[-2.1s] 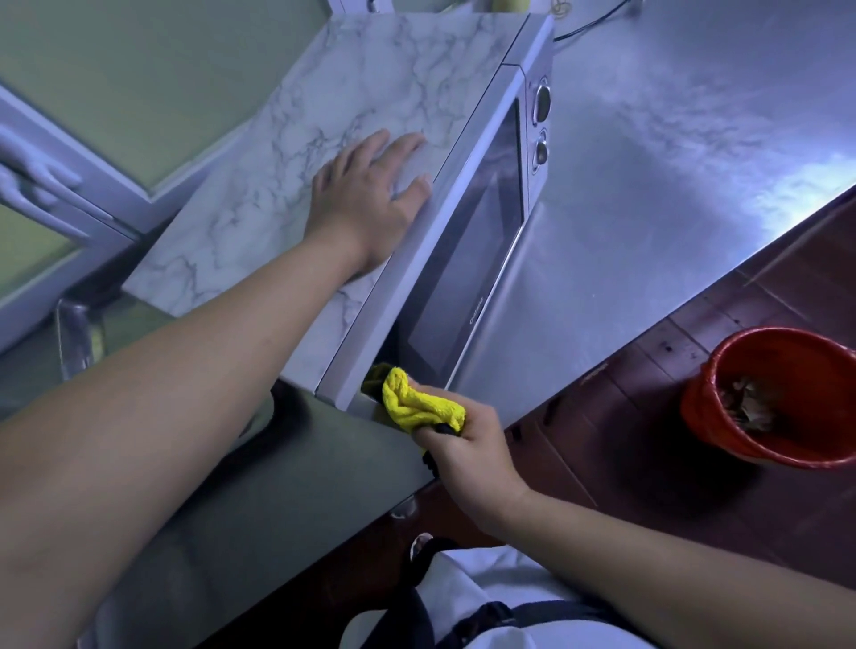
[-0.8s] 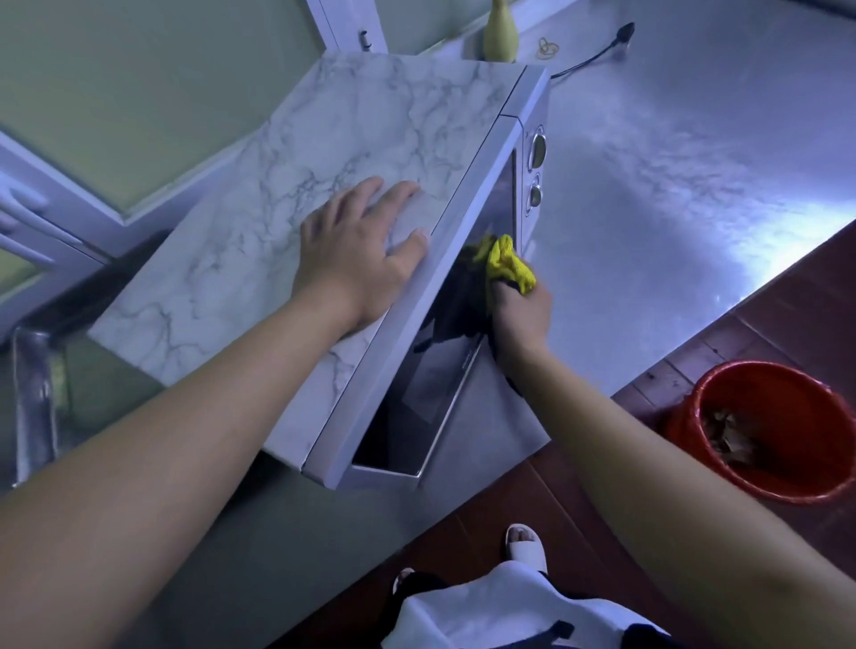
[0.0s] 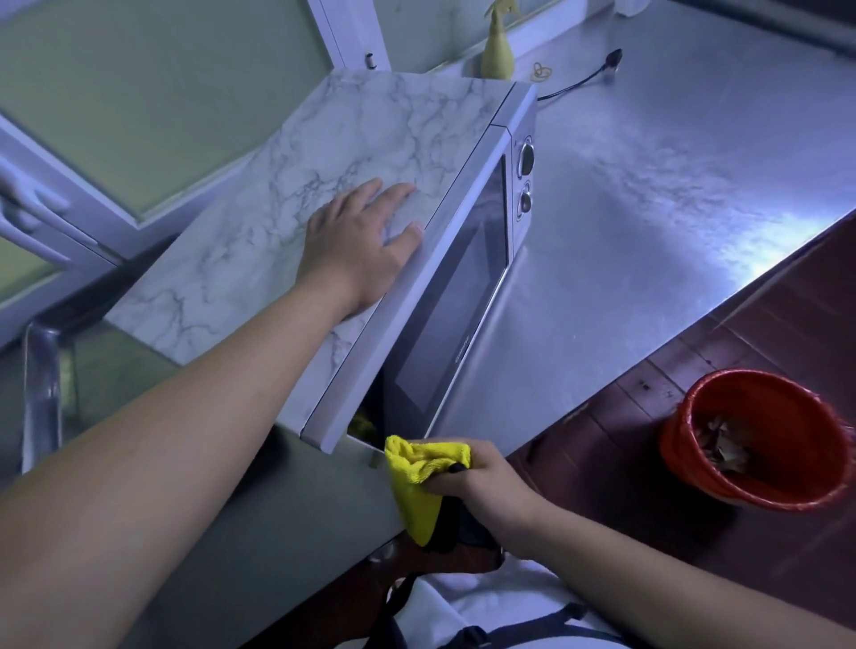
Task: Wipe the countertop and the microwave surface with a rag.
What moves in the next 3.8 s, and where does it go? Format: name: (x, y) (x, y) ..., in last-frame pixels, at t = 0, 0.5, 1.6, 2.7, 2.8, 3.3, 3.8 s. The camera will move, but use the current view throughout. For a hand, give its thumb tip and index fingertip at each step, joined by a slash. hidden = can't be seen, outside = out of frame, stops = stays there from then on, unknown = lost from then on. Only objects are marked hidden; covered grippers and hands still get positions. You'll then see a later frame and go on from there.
yellow and black rag: (423, 482) (526, 220) (493, 309) (517, 403) (523, 351) (511, 219) (511, 268)
right hand: (422, 489)/(401, 452) (512, 235)/(512, 211) (487, 324)/(483, 309) (511, 392)/(524, 362) (516, 341)/(530, 310) (501, 241)/(512, 210) (501, 279)/(502, 266)

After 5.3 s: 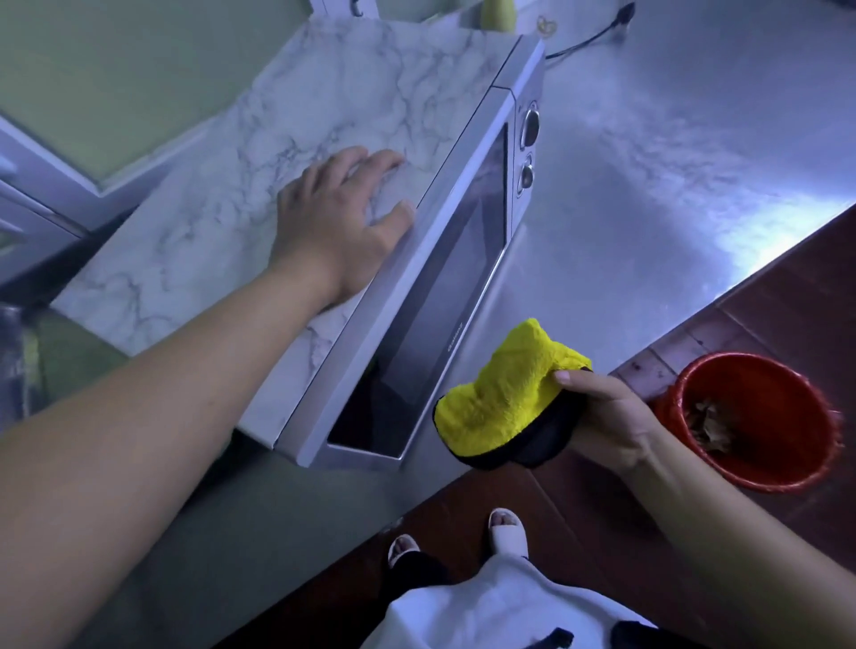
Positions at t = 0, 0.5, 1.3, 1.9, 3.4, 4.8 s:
yellow and black rag: (511, 397) (522, 202) (429, 421) (470, 442) (519, 98) (602, 8)
left hand: (404, 203)/(402, 160) (405, 203)/(403, 161) (402, 172)/(397, 130) (405, 173)/(399, 138) (437, 142)/(401, 117) (433, 140)/(406, 115)
right hand: (541, 372)/(505, 362) (510, 210)/(518, 181) (428, 425)/(434, 425) (479, 434)/(473, 410) (468, 115)/(490, 53) (585, 37)/outside

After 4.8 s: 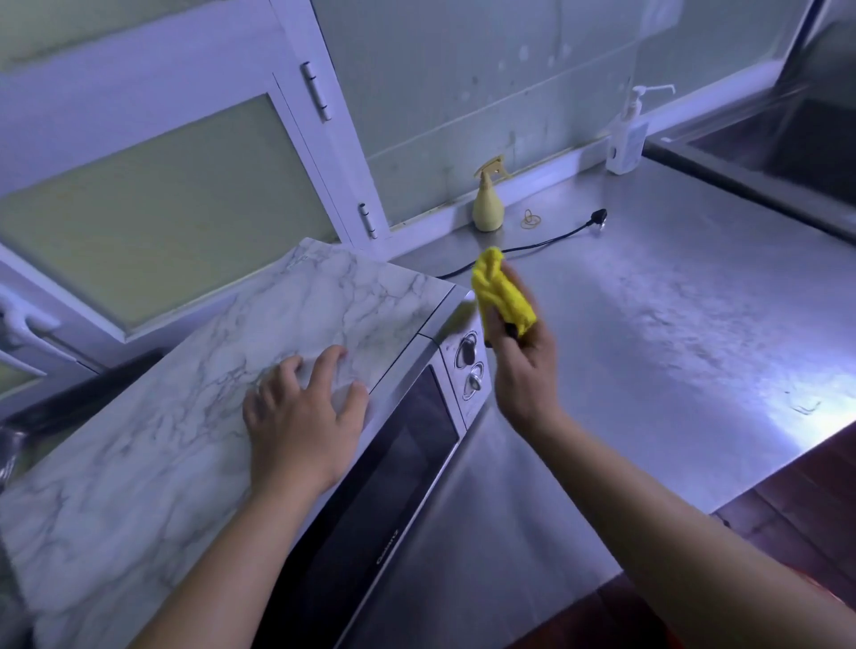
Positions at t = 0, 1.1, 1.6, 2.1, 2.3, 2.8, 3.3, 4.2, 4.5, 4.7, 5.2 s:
yellow and black rag: (500, 292) (481, 477) (508, 325) (490, 352) (499, 359) (483, 340) (488, 287) (542, 338) (490, 334) (485, 361) (475, 392)
right hand: (485, 314)/(491, 271) (475, 446)/(475, 458) (509, 350)/(502, 310) (490, 369)/(483, 338) (502, 360)/(493, 334) (487, 376)/(462, 338) (490, 306)/(476, 274) (540, 307)/(533, 288) (492, 323)/(481, 307) (484, 362)/(483, 338) (469, 411)/(466, 384)

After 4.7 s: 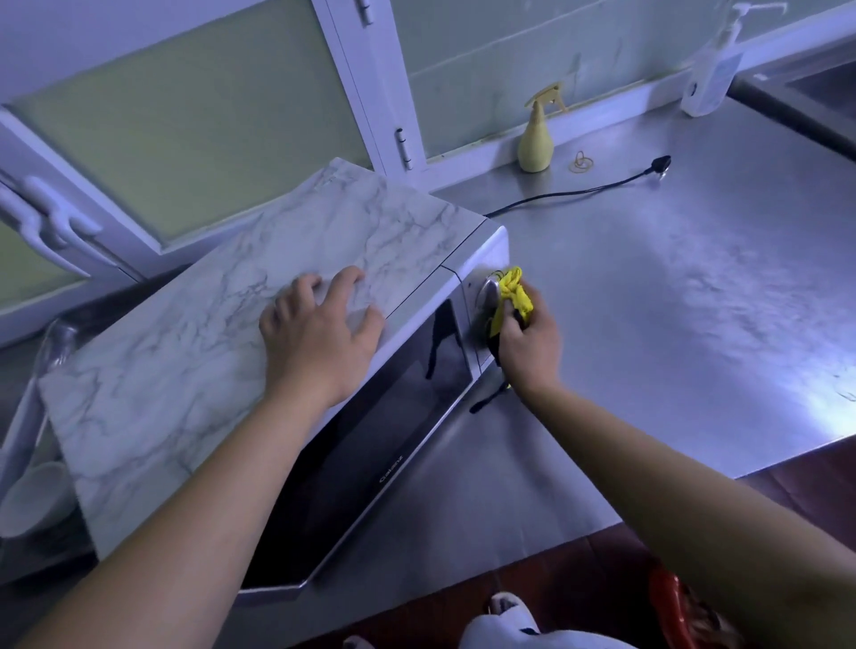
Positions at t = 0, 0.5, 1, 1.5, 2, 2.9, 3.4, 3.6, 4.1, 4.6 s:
yellow and black rag: (508, 302) (494, 333) (522, 326) (494, 296) (511, 338) (503, 356) (474, 472) (535, 375) (486, 364) (412, 552)
right hand: (507, 304)/(509, 279) (485, 351)/(485, 324) (529, 306)/(526, 294) (499, 315)/(501, 273) (502, 320)/(519, 292) (510, 349)/(511, 340) (477, 448)/(476, 420) (549, 362)/(547, 330) (483, 380)/(496, 344) (419, 517)/(397, 492)

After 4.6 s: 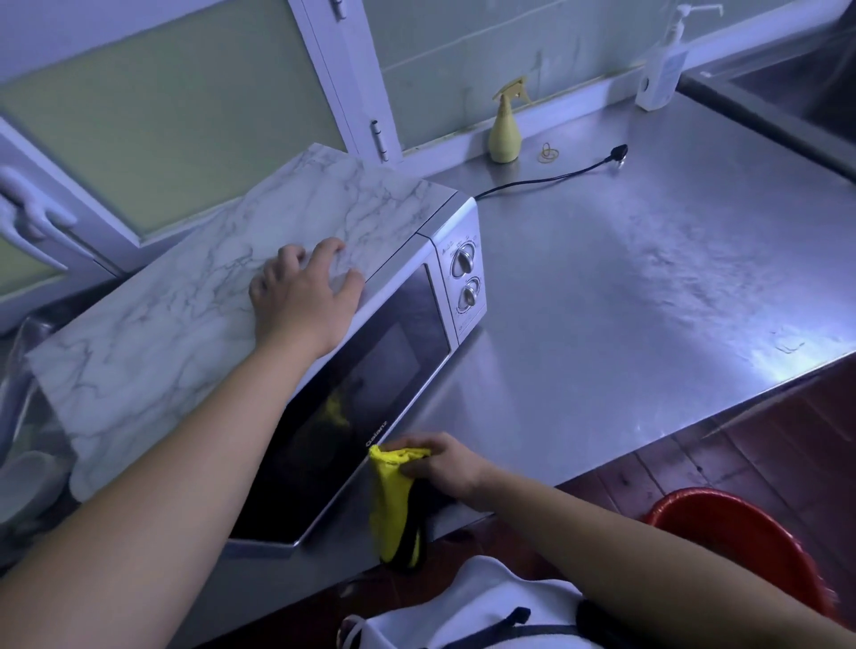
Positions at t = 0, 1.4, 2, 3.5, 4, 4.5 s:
yellow and black rag: (399, 502) (557, 404) stops
microwave with marble-patterned top: (274, 345) (279, 342) (300, 327) (336, 328) (335, 334) (326, 332)
left hand: (350, 270)/(338, 250) (320, 376)/(315, 329) (275, 385)/(227, 325) (184, 385)/(200, 342) (144, 335)/(172, 303) (174, 249)/(198, 222)
right hand: (404, 472)/(383, 450) (422, 269)/(411, 281) (263, 211)/(282, 194) (372, 175)/(408, 172) (406, 201)/(454, 183) (416, 257)/(485, 241)

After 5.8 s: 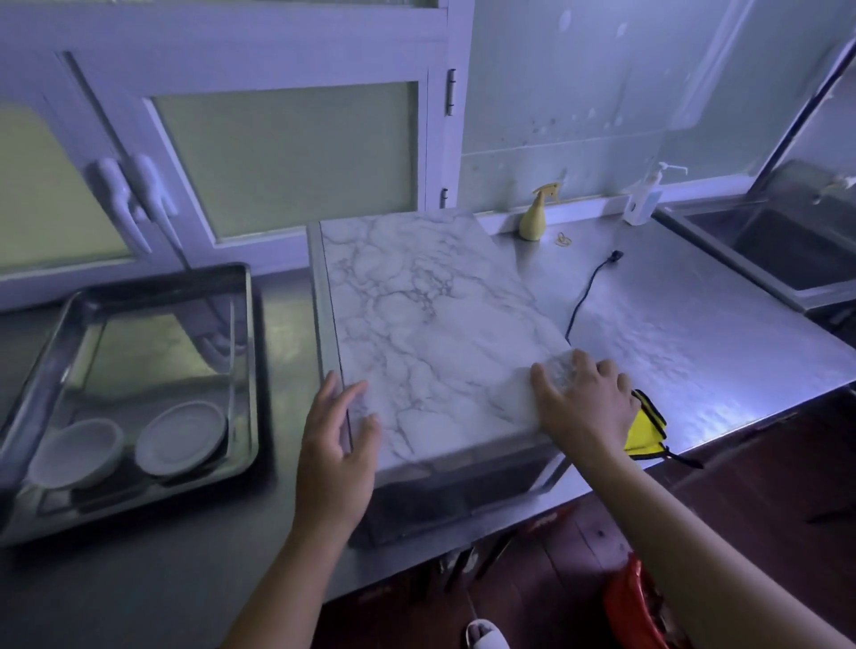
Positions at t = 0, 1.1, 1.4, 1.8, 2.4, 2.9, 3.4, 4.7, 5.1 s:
yellow and black rag: (645, 428) (645, 428) (645, 428) (637, 423) (629, 416) (625, 427) (645, 393) (501, 377) (520, 423)
microwave with marble-patterned top: (435, 368) (415, 292) (408, 278) (404, 272) stops
left hand: (374, 416)/(372, 381) (363, 314)/(362, 301) (355, 293)/(354, 284) (348, 284)/(347, 272) (467, 341)/(467, 324) (520, 480)/(517, 469) (595, 426)/(583, 391) (493, 343)/(485, 311) (466, 271)/(455, 252)
right hand: (540, 366)/(568, 365) (515, 280)/(521, 273) (499, 264)/(505, 263) (485, 260)/(498, 253) (594, 428)/(626, 399) (625, 414)/(622, 396) (620, 394)/(620, 375) (523, 347)/(491, 361) (530, 398)/(526, 387)

